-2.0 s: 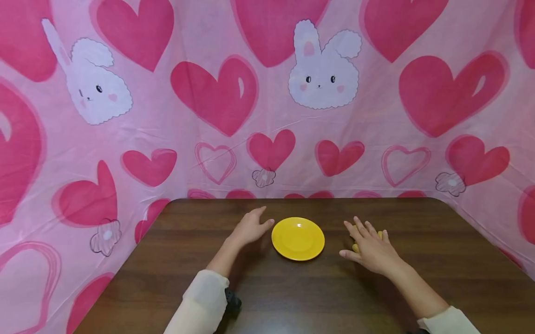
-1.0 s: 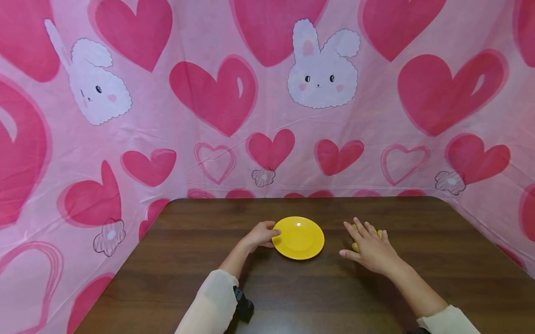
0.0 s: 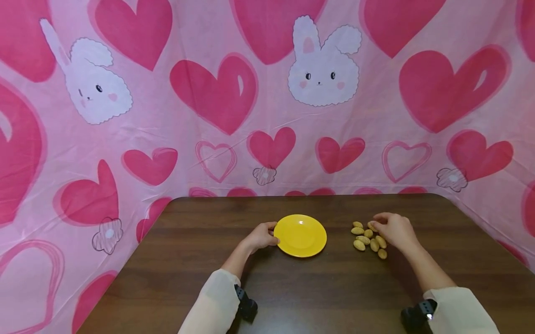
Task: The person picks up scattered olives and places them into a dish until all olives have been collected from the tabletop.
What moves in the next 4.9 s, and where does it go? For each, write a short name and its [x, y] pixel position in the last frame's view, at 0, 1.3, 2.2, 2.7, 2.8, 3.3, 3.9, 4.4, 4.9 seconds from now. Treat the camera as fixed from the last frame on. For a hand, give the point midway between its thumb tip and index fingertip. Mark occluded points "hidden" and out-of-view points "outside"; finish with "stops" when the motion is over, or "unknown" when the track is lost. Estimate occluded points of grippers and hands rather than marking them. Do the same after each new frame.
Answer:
yellow-green olive: hidden [383, 232] [382, 221] [376, 216] [373, 215] [357, 213] [344, 213] [332, 213] [321, 214]
right hand: [375, 223] [388, 234] [386, 224] [381, 217] [378, 217] [362, 214] [347, 214] [336, 214] [325, 216]

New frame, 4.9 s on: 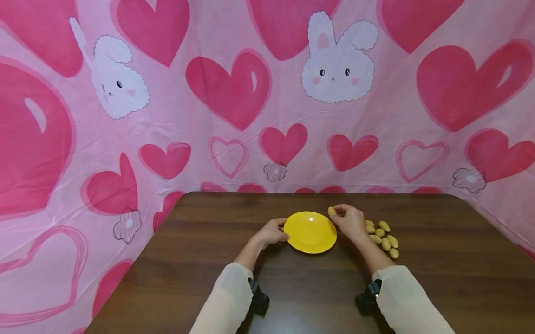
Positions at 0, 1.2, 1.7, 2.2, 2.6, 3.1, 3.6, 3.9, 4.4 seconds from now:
yellow-green olive: [332, 212] [304, 218] [300, 224] stops
right hand: [335, 214] [304, 221] [300, 225] [299, 225] [301, 225] [308, 223] [317, 221] [324, 217] [336, 211]

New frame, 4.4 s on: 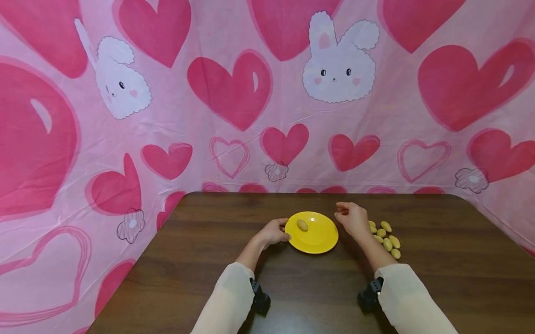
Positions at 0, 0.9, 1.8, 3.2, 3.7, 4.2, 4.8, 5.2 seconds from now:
right hand: [338, 211] [369, 206] [389, 212] [390, 228] stops

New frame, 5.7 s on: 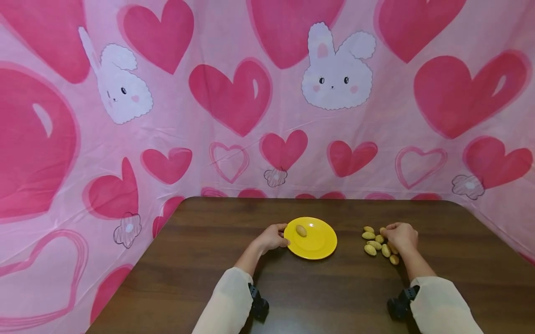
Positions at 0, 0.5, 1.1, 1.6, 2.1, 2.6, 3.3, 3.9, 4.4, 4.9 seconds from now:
yellow-green olive: [384, 231] [384, 231] [384, 231] [384, 231] [382, 228] [377, 223] [366, 220] [356, 218] [347, 218] [340, 219]
right hand: [388, 234] [389, 233] [389, 234] [389, 234] [387, 230] [381, 224] [370, 220] [359, 218] [350, 218] [343, 220]

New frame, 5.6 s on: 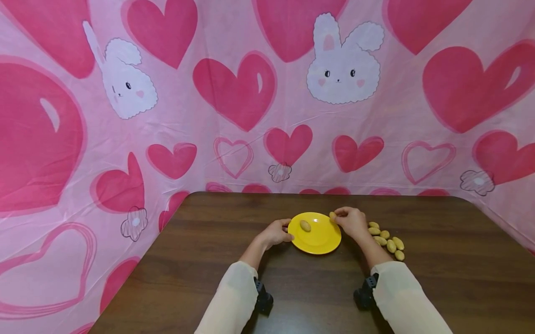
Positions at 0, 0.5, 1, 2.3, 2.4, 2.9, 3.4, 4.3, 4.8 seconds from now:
yellow-green olive: [333, 216] [326, 217] [321, 220] [313, 224] stops
right hand: [336, 217] [330, 218] [322, 221] [314, 224] [314, 224] [317, 222] [327, 219] [354, 211] [367, 212]

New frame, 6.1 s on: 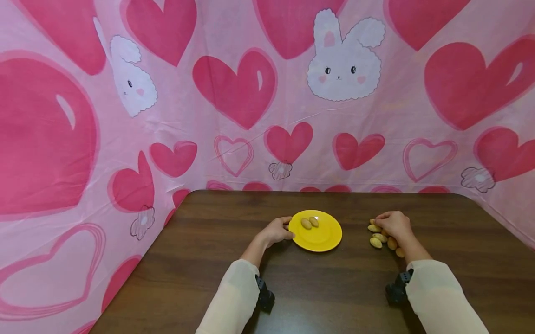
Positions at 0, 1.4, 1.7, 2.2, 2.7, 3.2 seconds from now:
yellow-green olive: [374, 222] [372, 214] [368, 213] [359, 212] [351, 212] [341, 212]
right hand: [380, 224] [376, 213] [371, 212] [362, 211] [355, 211] [344, 212]

